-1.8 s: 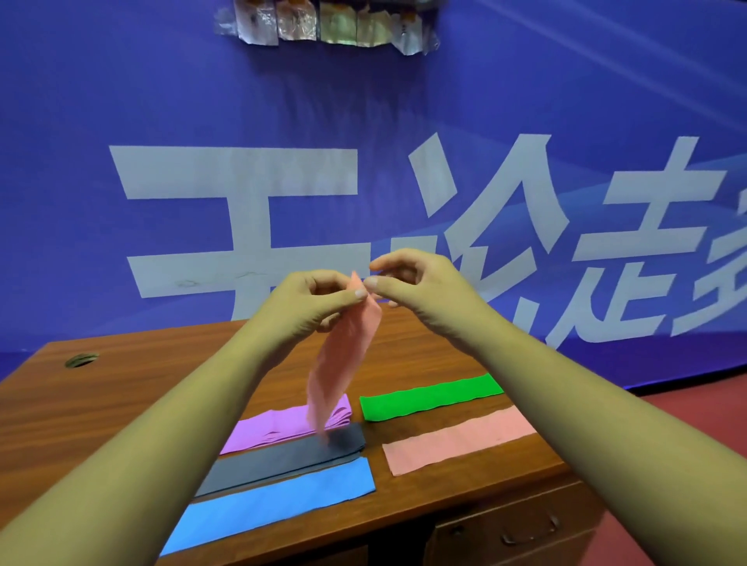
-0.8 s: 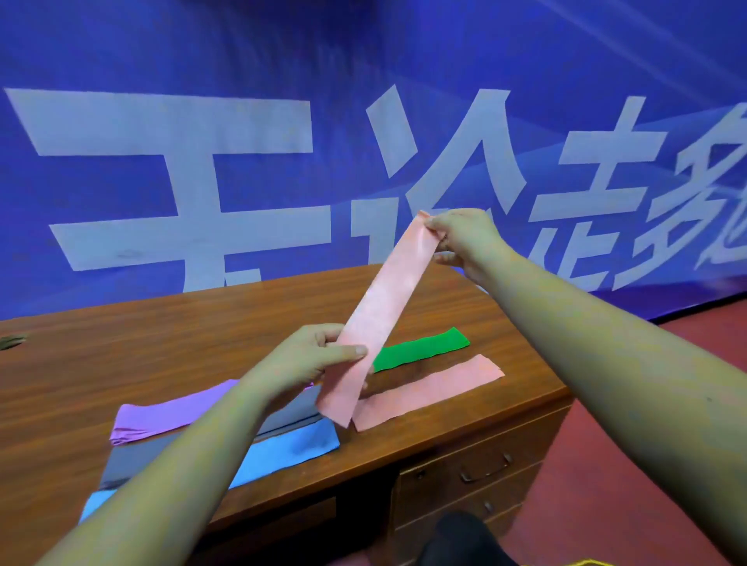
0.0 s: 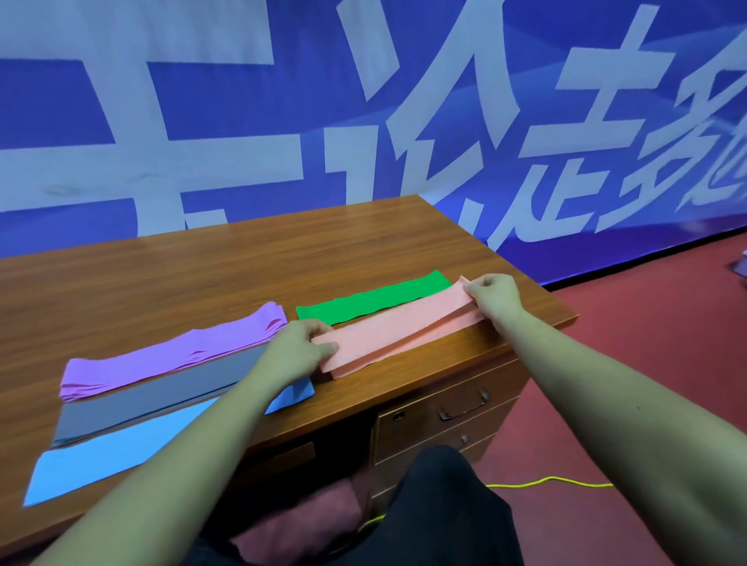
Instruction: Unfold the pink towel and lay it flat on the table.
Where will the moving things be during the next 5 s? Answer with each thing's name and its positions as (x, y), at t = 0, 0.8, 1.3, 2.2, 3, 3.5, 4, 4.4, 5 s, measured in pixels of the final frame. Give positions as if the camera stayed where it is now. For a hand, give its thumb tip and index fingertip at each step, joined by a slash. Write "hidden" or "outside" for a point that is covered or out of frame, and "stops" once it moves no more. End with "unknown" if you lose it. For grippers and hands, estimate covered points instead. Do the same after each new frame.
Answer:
pink towel: (394, 326) (401, 337) (400, 339) (360, 355) (391, 322) (405, 323) (410, 335) (407, 345) (397, 350)
left hand: (335, 343)/(335, 339) (342, 354)/(335, 342) (340, 354)/(331, 342) (316, 323)/(310, 313) (398, 354)/(379, 319) (396, 349)/(381, 324) (398, 361)/(384, 319) (387, 359)/(387, 341) (310, 311)/(310, 307)
right hand: (463, 279)/(468, 295) (470, 293)/(472, 293) (413, 333)/(405, 317) (357, 344)/(351, 338) (399, 308)/(399, 303) (425, 300)/(422, 294) (441, 313)/(445, 309) (435, 328)/(444, 317) (381, 302)/(375, 291)

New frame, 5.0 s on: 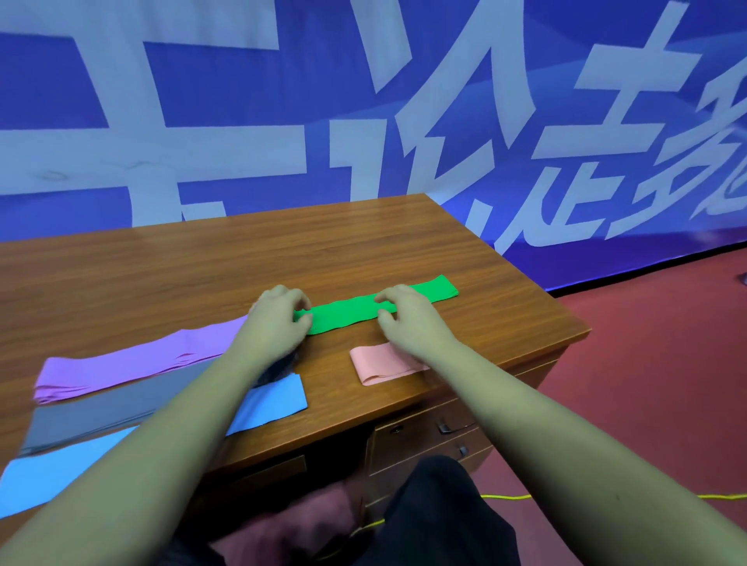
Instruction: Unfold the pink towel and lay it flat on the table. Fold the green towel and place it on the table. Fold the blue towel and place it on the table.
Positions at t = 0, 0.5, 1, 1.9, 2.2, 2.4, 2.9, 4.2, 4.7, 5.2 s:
green towel: (368, 306) (372, 298) (357, 294) (384, 265) (385, 267) (386, 282) (388, 295) (374, 305) stops
blue towel: (99, 455) (99, 455) (99, 455) (99, 455) (99, 455) (99, 455) (99, 455) (99, 455) (170, 439) (128, 441)
left hand: (307, 315)/(307, 310) (318, 323)/(304, 306) (340, 291)/(336, 289) (388, 302)/(373, 279) (378, 296)/(369, 275) (373, 305)/(362, 279) (371, 312)/(367, 302) (11, 476)/outside (14, 480)/(3, 480) (88, 415)/(92, 427)
right hand: (383, 310)/(376, 297) (355, 320)/(352, 316) (358, 288)/(352, 295) (387, 255)/(386, 252) (392, 254)/(389, 253) (406, 268)/(410, 268) (408, 292)/(417, 282) (132, 469)/(128, 463) (139, 470)/(128, 458) (138, 391)/(128, 418)

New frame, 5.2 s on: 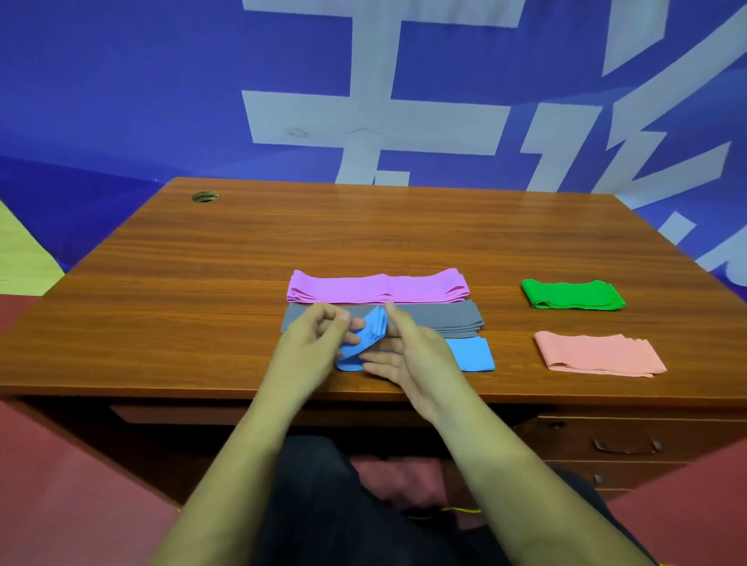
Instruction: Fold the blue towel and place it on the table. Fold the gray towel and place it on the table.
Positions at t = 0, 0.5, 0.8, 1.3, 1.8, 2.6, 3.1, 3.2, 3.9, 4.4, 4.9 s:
blue towel: (379, 344) (378, 333) (388, 329) (402, 347) (403, 358) stops
gray towel: (409, 316) (409, 316) (409, 316) (409, 316) (409, 316) (409, 316) (373, 318) (375, 318) (382, 306) (379, 288) (387, 293)
left hand: (348, 317)/(350, 326) (386, 361)/(364, 301) (382, 358)/(375, 319) (372, 374)/(370, 324) (370, 370)/(366, 333) (336, 334)/(335, 325) (306, 316)/(280, 331) (306, 318)/(281, 326) (363, 304)/(359, 288) (376, 316)/(369, 270) (368, 318)/(354, 267)
right hand: (382, 309)/(364, 329) (382, 323)/(378, 324) (390, 301)/(387, 304) (432, 331)/(439, 335) (446, 351)/(457, 350) (430, 335)/(430, 325) (351, 333)/(367, 337) (352, 333)/(365, 334) (375, 272)/(375, 288) (370, 262)/(366, 267) (394, 255)/(393, 256)

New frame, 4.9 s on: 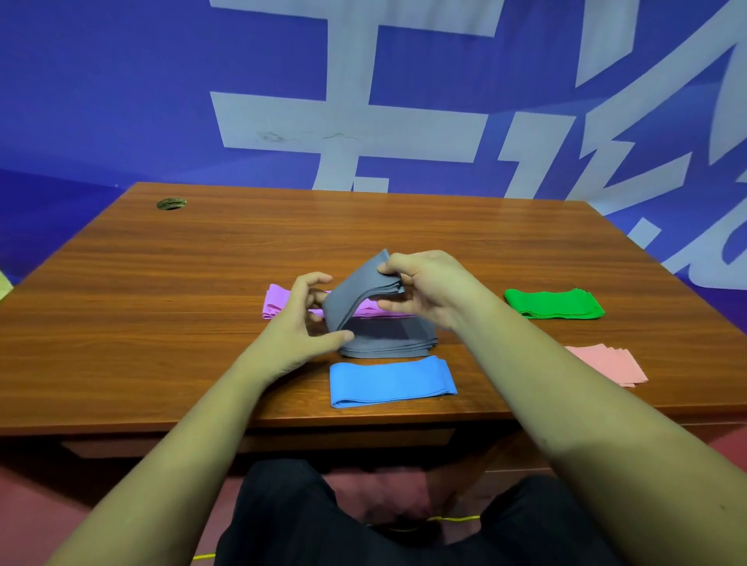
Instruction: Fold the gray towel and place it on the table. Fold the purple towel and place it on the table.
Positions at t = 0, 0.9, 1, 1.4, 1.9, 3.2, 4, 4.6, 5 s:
gray towel: (371, 309) (375, 334) (375, 335) (369, 332) stops
purple towel: (321, 303) (321, 303) (321, 303) (321, 303) (321, 303) (363, 274) (385, 259) (382, 284) (387, 290)
left hand: (352, 337)/(335, 282) (340, 351)/(343, 314) (340, 351)/(343, 319) (336, 345)/(336, 315) (296, 305)/(297, 293) (358, 270)/(343, 255) (369, 289)/(358, 262) (363, 304)/(359, 266) (363, 304)/(364, 269)
right hand: (378, 270)/(377, 270) (419, 327)/(421, 321) (420, 327)/(422, 320) (414, 324)/(416, 314) (391, 303)/(387, 287) (357, 249)/(358, 255) (393, 241)/(393, 236) (410, 269)/(410, 271) (423, 282)/(420, 283)

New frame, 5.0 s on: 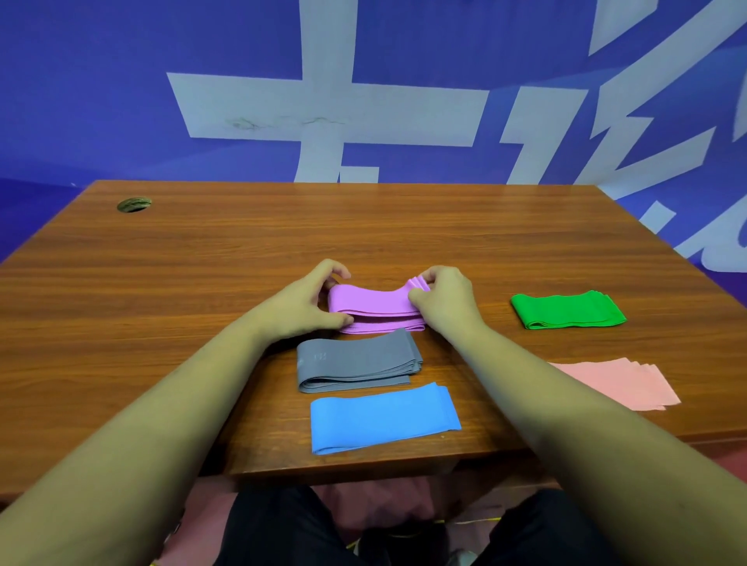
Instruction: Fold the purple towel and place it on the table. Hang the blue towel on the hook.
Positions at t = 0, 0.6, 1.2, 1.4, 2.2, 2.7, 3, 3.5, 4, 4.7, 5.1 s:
blue towel: (384, 418) (384, 418) (384, 418) (384, 418) (354, 419) (427, 288) (454, 143) outside outside outside outside
purple towel: (376, 306) (361, 308) stops
left hand: (349, 321)/(350, 280) (334, 324)/(335, 300) (307, 309)/(318, 297) (291, 345)/(298, 345) (331, 420)/(333, 412) (434, 253)/(423, 254) (445, 89)/(440, 100) outside outside outside outside
right hand: (419, 292)/(415, 292) (403, 299)/(404, 275) (406, 296)/(407, 276) (385, 327)/(378, 318) (353, 425)/(336, 399) (442, 257)/(433, 251) (478, 104)/(485, 97) outside outside outside outside

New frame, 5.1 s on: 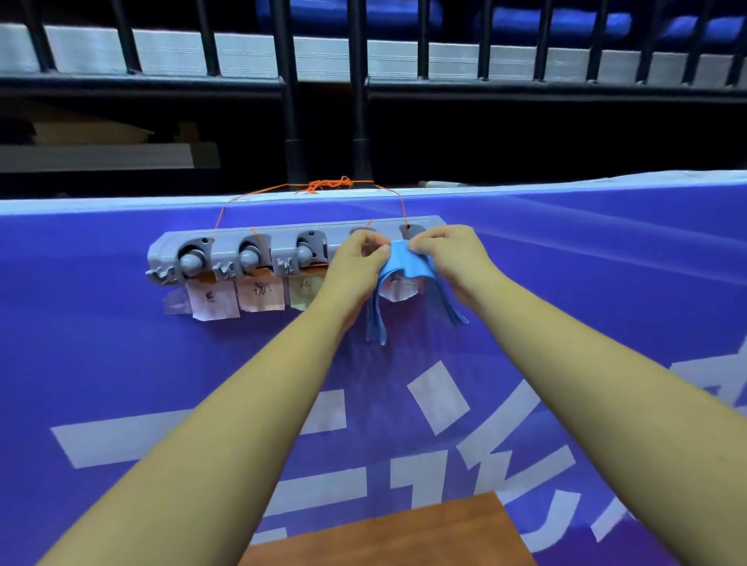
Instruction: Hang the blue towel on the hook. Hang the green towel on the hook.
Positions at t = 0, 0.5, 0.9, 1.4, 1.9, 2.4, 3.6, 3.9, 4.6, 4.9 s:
green towel: outside outside outside outside outside outside outside outside outside (332, 509)
blue towel: (403, 266) (396, 290) (397, 305) (394, 299) (393, 298) (402, 296) stops
left hand: (384, 247)/(391, 244) (402, 271)/(391, 258) (396, 262)/(399, 256) (398, 273)/(397, 253) (393, 287)/(391, 271) (353, 494)/(352, 501) outside outside outside/(347, 556) (325, 527)/(326, 470)
right hand: (413, 247)/(409, 248) (410, 257)/(407, 256) (407, 275)/(407, 260) (412, 269)/(405, 259) (420, 276)/(413, 269) (429, 502)/(432, 489) outside outside (354, 562)/(357, 557) (342, 486)/(336, 472)

